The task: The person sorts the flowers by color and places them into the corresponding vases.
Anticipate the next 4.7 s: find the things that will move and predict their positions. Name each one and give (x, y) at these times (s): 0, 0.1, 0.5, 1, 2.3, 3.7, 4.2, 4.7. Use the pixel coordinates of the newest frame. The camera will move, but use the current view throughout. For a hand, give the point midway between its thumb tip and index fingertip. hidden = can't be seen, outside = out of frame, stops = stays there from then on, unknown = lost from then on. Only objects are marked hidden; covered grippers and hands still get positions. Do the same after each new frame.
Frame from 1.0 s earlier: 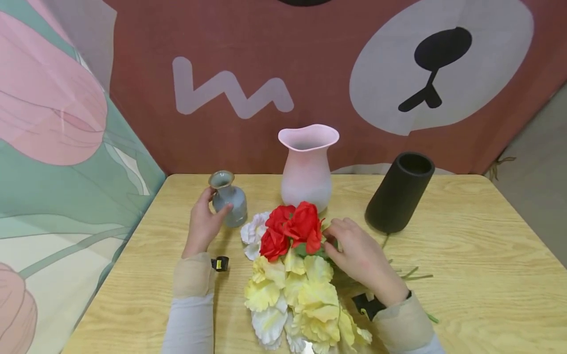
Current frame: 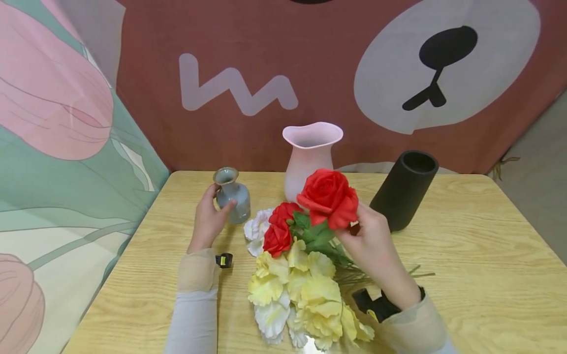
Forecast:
red artificial rose: (329, 199) (329, 197) (323, 195) (325, 190) (285, 182) (262, 164) (254, 151) (250, 146)
right hand: (339, 222) (340, 223) (335, 223) (325, 207) (278, 177) (252, 171) (247, 161) (245, 157)

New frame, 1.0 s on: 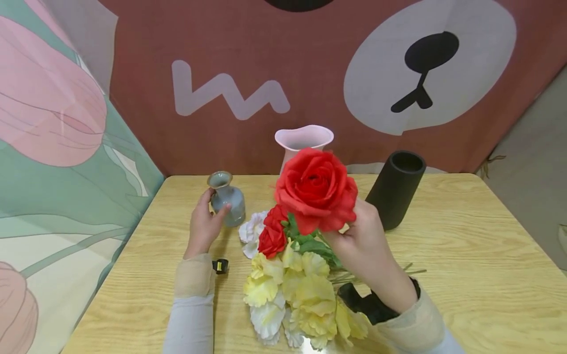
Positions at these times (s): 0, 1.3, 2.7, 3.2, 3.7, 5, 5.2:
red artificial rose: (316, 191) (277, 183) (255, 167) (247, 155) (243, 150) (245, 159) (245, 159)
right hand: (317, 207) (269, 178) (245, 174) (240, 164) (239, 161) (283, 166) (294, 178)

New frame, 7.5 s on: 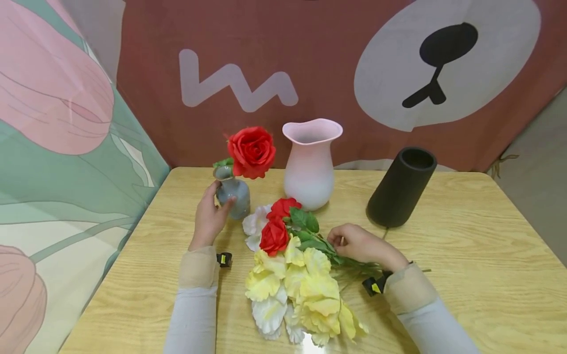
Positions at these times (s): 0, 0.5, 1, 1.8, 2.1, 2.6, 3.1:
red artificial rose: (285, 208) (284, 205) (284, 199) (285, 172) (290, 157) (289, 132) (293, 112)
right hand: (334, 248) (334, 244) (339, 239) (343, 223) (343, 216) (337, 202) (319, 191)

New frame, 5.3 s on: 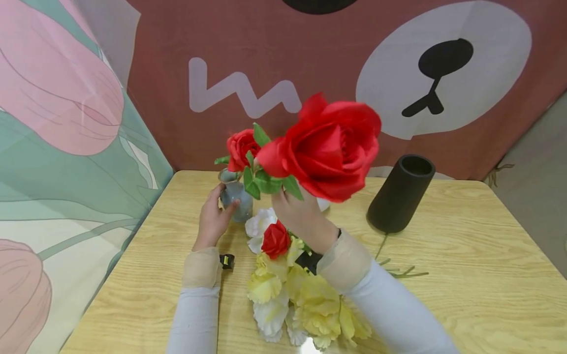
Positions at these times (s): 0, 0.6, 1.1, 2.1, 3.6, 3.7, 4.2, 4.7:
red artificial rose: (328, 148) (300, 127) (258, 104) (246, 108) (233, 110) stops
right hand: (266, 169) (251, 159) (242, 153) (243, 160) (314, 191) (321, 198) (328, 241) (324, 256)

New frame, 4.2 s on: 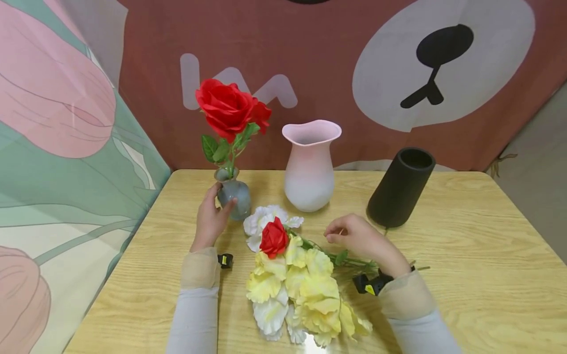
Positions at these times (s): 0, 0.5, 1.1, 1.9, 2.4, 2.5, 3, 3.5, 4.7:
red artificial rose: (274, 238) (274, 238) (272, 237) (288, 200) (302, 165) (308, 163) (338, 145) (332, 150) (289, 135)
right hand: (327, 238) (324, 253) (320, 247) (331, 223) (332, 200) (327, 194) (308, 178) (286, 172) (253, 154)

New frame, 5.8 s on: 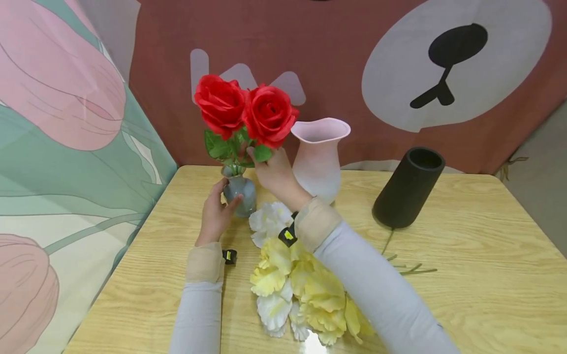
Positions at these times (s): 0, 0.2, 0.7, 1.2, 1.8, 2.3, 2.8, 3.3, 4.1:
red artificial rose: (269, 115) (264, 109) (256, 127) (254, 125) (254, 118) stops
left hand: (237, 186) (237, 185) (237, 185) (236, 185) (224, 185) (248, 193) (288, 161) (308, 149) (313, 157)
right hand: (246, 148) (245, 145) (244, 158) (245, 157) (271, 172) (345, 197) (358, 239) (353, 284) (353, 299)

